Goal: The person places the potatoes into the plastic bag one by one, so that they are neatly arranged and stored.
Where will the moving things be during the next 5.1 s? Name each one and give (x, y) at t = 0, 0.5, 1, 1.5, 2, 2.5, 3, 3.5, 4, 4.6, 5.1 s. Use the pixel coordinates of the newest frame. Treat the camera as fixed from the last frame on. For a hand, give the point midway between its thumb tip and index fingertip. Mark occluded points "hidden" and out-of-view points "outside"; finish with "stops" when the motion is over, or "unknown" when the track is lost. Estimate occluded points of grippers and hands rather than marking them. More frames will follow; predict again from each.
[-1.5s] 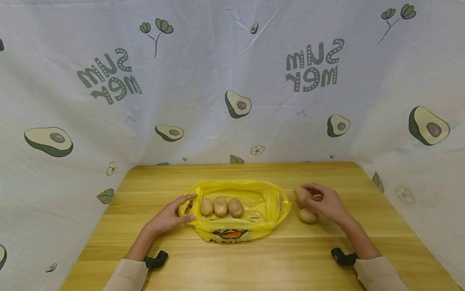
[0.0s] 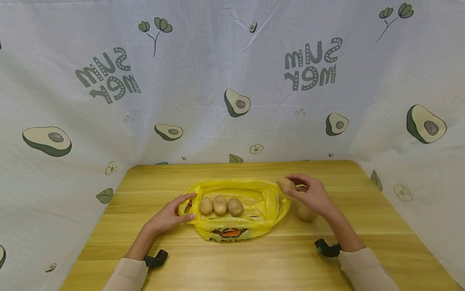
light brown potato: (286, 185) (276, 186) (265, 191) (255, 198) (251, 201) (249, 205) stops
right hand: (295, 184) (284, 186) (272, 192) (261, 200) (257, 202) (256, 205) (257, 204) (267, 197) (281, 194) (296, 196) (305, 200)

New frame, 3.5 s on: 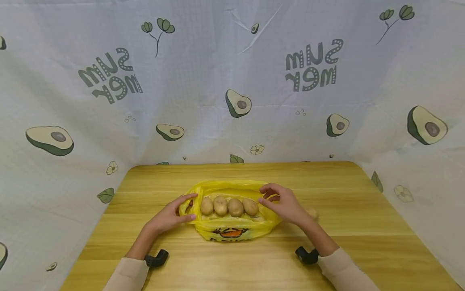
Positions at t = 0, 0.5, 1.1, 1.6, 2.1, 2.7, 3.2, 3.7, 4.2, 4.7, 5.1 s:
light brown potato: (311, 213) (311, 213) (311, 213) (311, 213) (311, 213) (309, 214) (309, 217) (306, 219) (307, 216) (303, 208) (297, 199)
right hand: (268, 197) (281, 195) (296, 196) (306, 201) (308, 211) (314, 215) (316, 219) (312, 222) (312, 218) (309, 210) (304, 200)

